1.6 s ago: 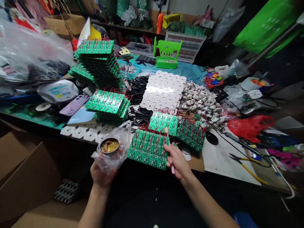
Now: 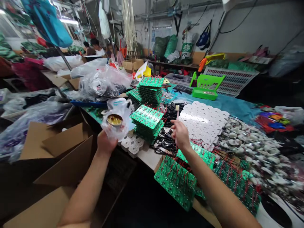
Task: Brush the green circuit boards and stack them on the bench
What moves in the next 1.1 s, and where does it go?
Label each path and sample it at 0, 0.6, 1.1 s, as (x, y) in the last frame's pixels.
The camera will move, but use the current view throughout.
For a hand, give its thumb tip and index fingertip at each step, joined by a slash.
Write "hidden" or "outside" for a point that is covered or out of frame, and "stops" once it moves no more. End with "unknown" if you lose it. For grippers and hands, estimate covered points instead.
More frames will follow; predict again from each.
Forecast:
flux tin in clear plastic bag: (115, 122) (150, 177) (140, 169)
pale pink toothbrush: (177, 118) (160, 180) (168, 181)
left hand: (109, 123)/(113, 120) (146, 184)/(148, 168) (135, 170)/(141, 165)
right hand: (175, 117)/(169, 121) (174, 187)/(167, 179) (181, 188)/(175, 180)

